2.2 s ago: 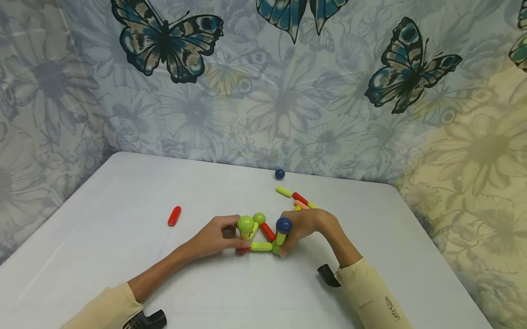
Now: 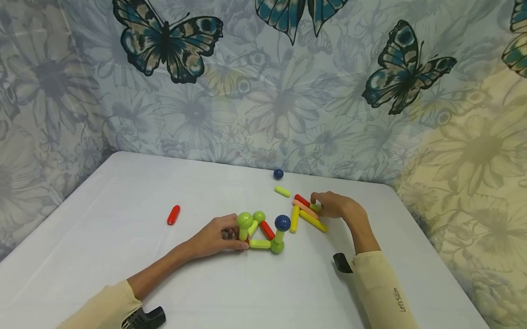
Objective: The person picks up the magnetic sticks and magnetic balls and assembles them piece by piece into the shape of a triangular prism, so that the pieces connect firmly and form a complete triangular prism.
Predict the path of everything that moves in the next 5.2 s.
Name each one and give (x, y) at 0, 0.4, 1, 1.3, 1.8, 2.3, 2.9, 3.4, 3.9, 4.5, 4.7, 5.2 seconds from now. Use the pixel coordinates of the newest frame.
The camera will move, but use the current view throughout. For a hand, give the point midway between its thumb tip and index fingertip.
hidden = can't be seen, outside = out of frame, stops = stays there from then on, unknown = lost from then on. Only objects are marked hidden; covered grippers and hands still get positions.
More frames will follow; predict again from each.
magnetic stick-and-ball structure: (263, 233) (262, 233) (259, 234) (260, 234) (263, 234) (264, 234) (264, 234) (260, 230) (260, 230) (264, 231) (265, 226) (264, 222)
short lime green magnetic stick: (315, 207) (318, 196) (262, 218) (261, 220) (265, 222) (265, 221) (266, 221) (265, 221) (266, 220) (266, 216) (267, 211) (266, 205)
long yellow magnetic stick: (295, 218) (295, 218) (295, 218) (295, 218) (295, 218) (295, 224) (307, 266) (260, 238) (259, 232) (262, 232) (259, 225) (260, 218)
left hand: (252, 243) (251, 244) (253, 243) (254, 242) (254, 243) (254, 243) (253, 244) (253, 246) (255, 247) (252, 239) (250, 227) (254, 224)
right hand: (322, 213) (320, 201) (273, 220) (272, 223) (289, 206) (305, 243) (315, 270) (273, 249) (274, 241) (294, 239) (285, 245) (288, 228)

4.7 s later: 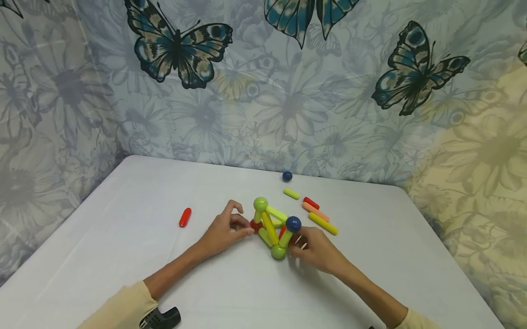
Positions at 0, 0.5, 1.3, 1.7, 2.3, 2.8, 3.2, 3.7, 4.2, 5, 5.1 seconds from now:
magnetic stick-and-ball structure: (275, 228) (273, 224) (272, 220) (272, 220) (272, 220) (272, 220) (272, 220) (272, 220) (272, 220) (269, 213) (269, 212)
short lime green magnetic stick: (277, 214) (275, 208) (273, 199) stops
long yellow magnetic stick: (270, 228) (270, 221) (271, 211) stops
short red magnetic stick: (311, 203) (311, 203) (311, 203) (311, 203) (311, 203) (311, 203) (316, 203) (322, 198) (295, 203) (272, 235) (273, 234)
left hand: (260, 229) (264, 226) (266, 217) stops
right hand: (295, 247) (298, 230) (290, 222) (290, 222) (291, 223) (314, 198) (321, 204) (328, 199) (300, 206) (277, 243) (276, 242)

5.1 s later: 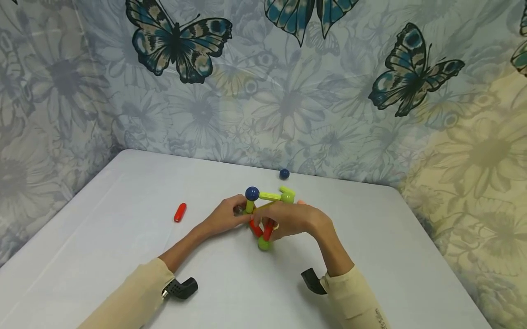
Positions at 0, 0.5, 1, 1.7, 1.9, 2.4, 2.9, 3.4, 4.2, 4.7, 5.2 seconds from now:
blue magnetic ball: (284, 174) (284, 174) (292, 181) (295, 172) (284, 187) (272, 221) stops
short lime green magnetic stick: (287, 190) (287, 190) (287, 190) (287, 190) (287, 190) (287, 190) (287, 190) (287, 190) (289, 190) (298, 184) (291, 203)
right hand: (271, 238) (292, 162) (298, 182) (298, 175) (289, 192) (275, 233) (272, 225) (300, 184) (295, 202) (303, 185) (295, 209)

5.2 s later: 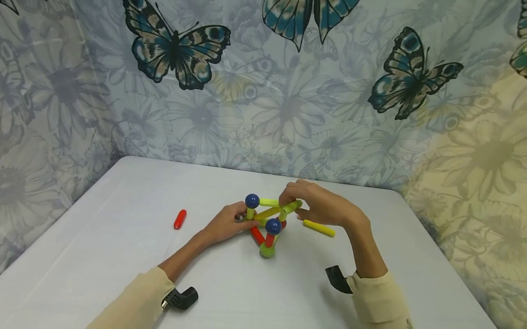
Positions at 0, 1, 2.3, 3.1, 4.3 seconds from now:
short lime green magnetic stick: (291, 207) (281, 217) stops
short red magnetic stick: (179, 219) (179, 219) (179, 219) hidden (256, 217)
right hand: (296, 214) (286, 227) stops

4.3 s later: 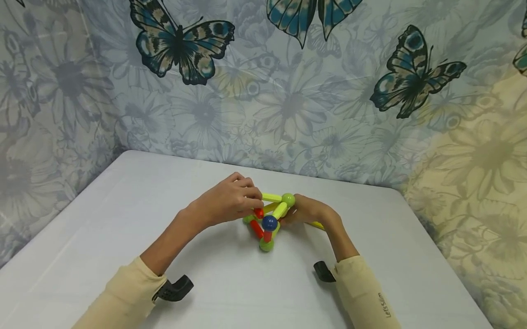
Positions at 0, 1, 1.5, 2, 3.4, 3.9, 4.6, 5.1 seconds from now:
magnetic stick-and-ball structure: (268, 219) (264, 213) (266, 208) (267, 208) (267, 204) (267, 206) (264, 195) (263, 197)
short lime green magnetic stick: (272, 197) (263, 195) (261, 192) (262, 191) (261, 191) (261, 189) (271, 181) (272, 182)
short red magnetic stick: (268, 236) (274, 231) (282, 220) (282, 220) hidden (281, 217) (251, 208) (248, 204)
blue magnetic ball: (269, 223) (277, 219) (286, 209) (286, 209) (287, 206) (286, 205) (251, 195) (247, 191)
short lime green magnetic stick: (280, 210) (278, 204) (278, 195) (278, 195) (278, 193) (279, 192) (268, 192) (265, 193)
short red magnetic stick: (258, 212) (262, 208) (268, 205) (268, 204) (269, 204) (268, 201) (255, 183) (256, 181)
long yellow magnetic stick: (317, 225) (317, 225) (315, 224) (312, 206) (261, 210) (267, 214) (260, 207) (255, 203)
left hand: (264, 211) (259, 221) (263, 222) (259, 225) (262, 224) (261, 219) (261, 215) (259, 211)
right hand: (287, 222) (292, 207) (335, 233) (331, 226) (280, 225) (291, 239) (279, 234) (324, 217)

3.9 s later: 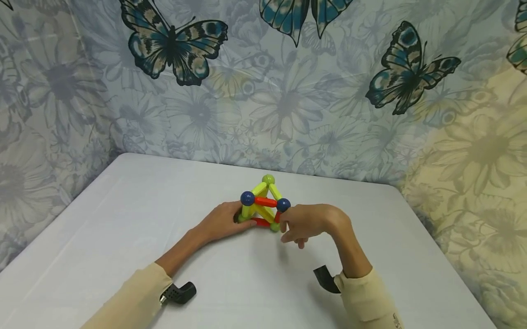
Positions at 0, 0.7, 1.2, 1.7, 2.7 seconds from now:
magnetic stick-and-ball structure: (264, 206) (261, 195) stops
short lime green magnetic stick: (259, 189) (267, 181) stops
short red magnetic stick: (278, 217) (248, 209) (245, 205) stops
blue magnetic ball: (283, 205) (248, 196) (244, 192) stops
short lime green magnetic stick: (276, 192) (265, 192) stops
short red magnetic stick: (265, 201) (252, 183) stops
long yellow magnetic stick: (264, 214) (256, 207) (251, 203) (251, 203) hidden
long peach magnetic stick: (309, 213) (309, 213) (309, 213) (308, 217) (256, 205)
right hand: (289, 239) (277, 234) (322, 216) (325, 227) (270, 219)

